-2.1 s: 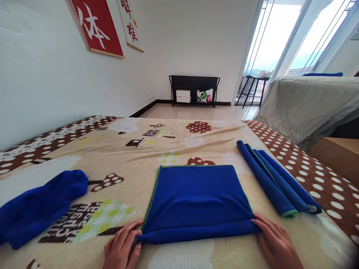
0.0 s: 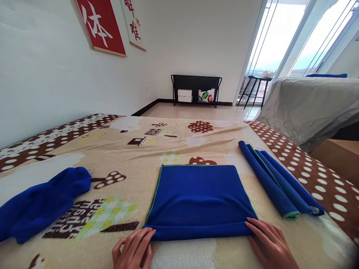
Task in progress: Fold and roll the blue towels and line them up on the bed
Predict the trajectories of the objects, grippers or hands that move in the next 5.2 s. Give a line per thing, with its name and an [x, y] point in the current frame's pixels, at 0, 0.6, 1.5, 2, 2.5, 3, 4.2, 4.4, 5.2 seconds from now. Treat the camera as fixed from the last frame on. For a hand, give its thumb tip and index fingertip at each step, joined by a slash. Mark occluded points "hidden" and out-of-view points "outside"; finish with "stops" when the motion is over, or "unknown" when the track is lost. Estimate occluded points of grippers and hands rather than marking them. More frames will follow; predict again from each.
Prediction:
left hand: [148, 245]/[156, 232] [148, 238]/[158, 225] [149, 234]/[154, 223] [186, 234]/[196, 224] [183, 230]/[194, 215] [188, 231]/[197, 217] [169, 229]/[175, 214] [153, 235]/[158, 223] [168, 226]/[174, 217]
right hand: [251, 238]/[246, 224] [250, 234]/[247, 222] [251, 229]/[250, 220] [231, 228]/[223, 223] [231, 228]/[218, 216] [227, 229]/[215, 217] [229, 225]/[228, 206] [242, 230]/[239, 214] [245, 223]/[239, 217]

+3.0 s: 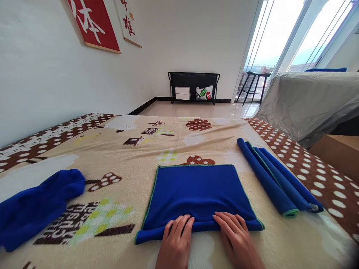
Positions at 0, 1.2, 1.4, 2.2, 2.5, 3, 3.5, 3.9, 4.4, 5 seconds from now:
blue towel with green trim: [197, 200] [198, 200] [198, 201] [198, 200] [198, 200] [198, 200] [198, 199] [197, 200] [197, 210] [198, 206]
left hand: [185, 233]/[194, 218] [165, 231]/[172, 216] [149, 238]/[155, 225] [164, 229]/[170, 219] [203, 231]/[208, 215] [152, 227]/[156, 208] [142, 239]/[153, 225] [141, 235]/[152, 225] [157, 240]/[168, 227] [164, 232]/[167, 214]
right hand: [225, 229]/[213, 218] [227, 225]/[226, 206] [240, 229]/[238, 213] [243, 223]/[238, 217] [213, 229]/[205, 213] [241, 222]/[240, 202] [254, 228]/[245, 215] [254, 226]/[248, 217] [246, 230]/[237, 220] [238, 227]/[234, 209]

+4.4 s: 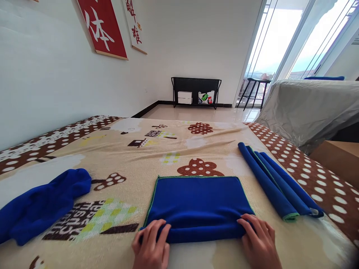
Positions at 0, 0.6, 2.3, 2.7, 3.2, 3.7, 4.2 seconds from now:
blue towel with green trim: [200, 210] [200, 207] [200, 204] [200, 218] [200, 213] stops
left hand: [161, 238]/[171, 225] [167, 231]/[171, 213] [148, 231]/[159, 220] [144, 241]/[155, 234] [194, 234]/[198, 217] [163, 228]/[174, 211] [189, 224]/[190, 204]
right hand: [247, 232]/[238, 222] [239, 228]/[235, 211] [254, 229]/[246, 219] [258, 237]/[252, 233] [212, 234]/[209, 215] [243, 225]/[237, 210] [225, 223]/[226, 203]

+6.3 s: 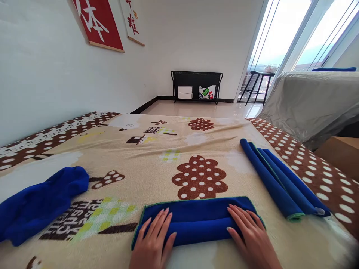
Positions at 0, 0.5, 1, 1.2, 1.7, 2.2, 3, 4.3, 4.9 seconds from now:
blue towel with green trim: [198, 222] [198, 222] [199, 221] [199, 222] [198, 220] [197, 215] [198, 212] [242, 209] [321, 181]
left hand: [174, 234]/[175, 215] [177, 228]/[182, 211] [163, 222]/[164, 204] [149, 235]/[157, 220] [141, 242]/[152, 225] [165, 226]/[175, 208] [159, 225]/[162, 206] [221, 266]/[219, 236] outside/[220, 229]
right hand: [228, 229]/[228, 209] [222, 222]/[220, 206] [239, 217]/[238, 200] [249, 226]/[244, 210] [259, 229]/[248, 214] [233, 220]/[227, 203] [241, 221]/[234, 202] unknown

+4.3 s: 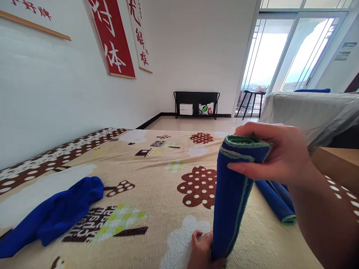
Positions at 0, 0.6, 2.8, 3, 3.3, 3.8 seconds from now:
blue towel with green trim: [233, 196] [272, 170] [269, 177] stops
blue towel: [59, 211] [59, 211] hidden hidden [94, 215] [191, 224]
left hand: [225, 268]/[222, 240] outside/[222, 230] unknown
right hand: [229, 169]/[231, 152] [288, 133]/[285, 119] [301, 232]/[295, 217] [295, 234]/[287, 218] [267, 234]/[259, 224] [231, 231]/[224, 223]

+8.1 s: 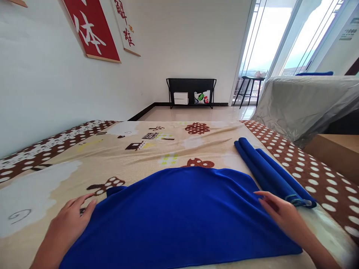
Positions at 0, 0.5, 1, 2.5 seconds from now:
blue towel: [182, 218] [184, 213] [182, 209] [183, 213]
right hand: [261, 200]/[257, 193] [244, 180]/[238, 175] [245, 170]/[241, 165] [233, 171]/[237, 163]

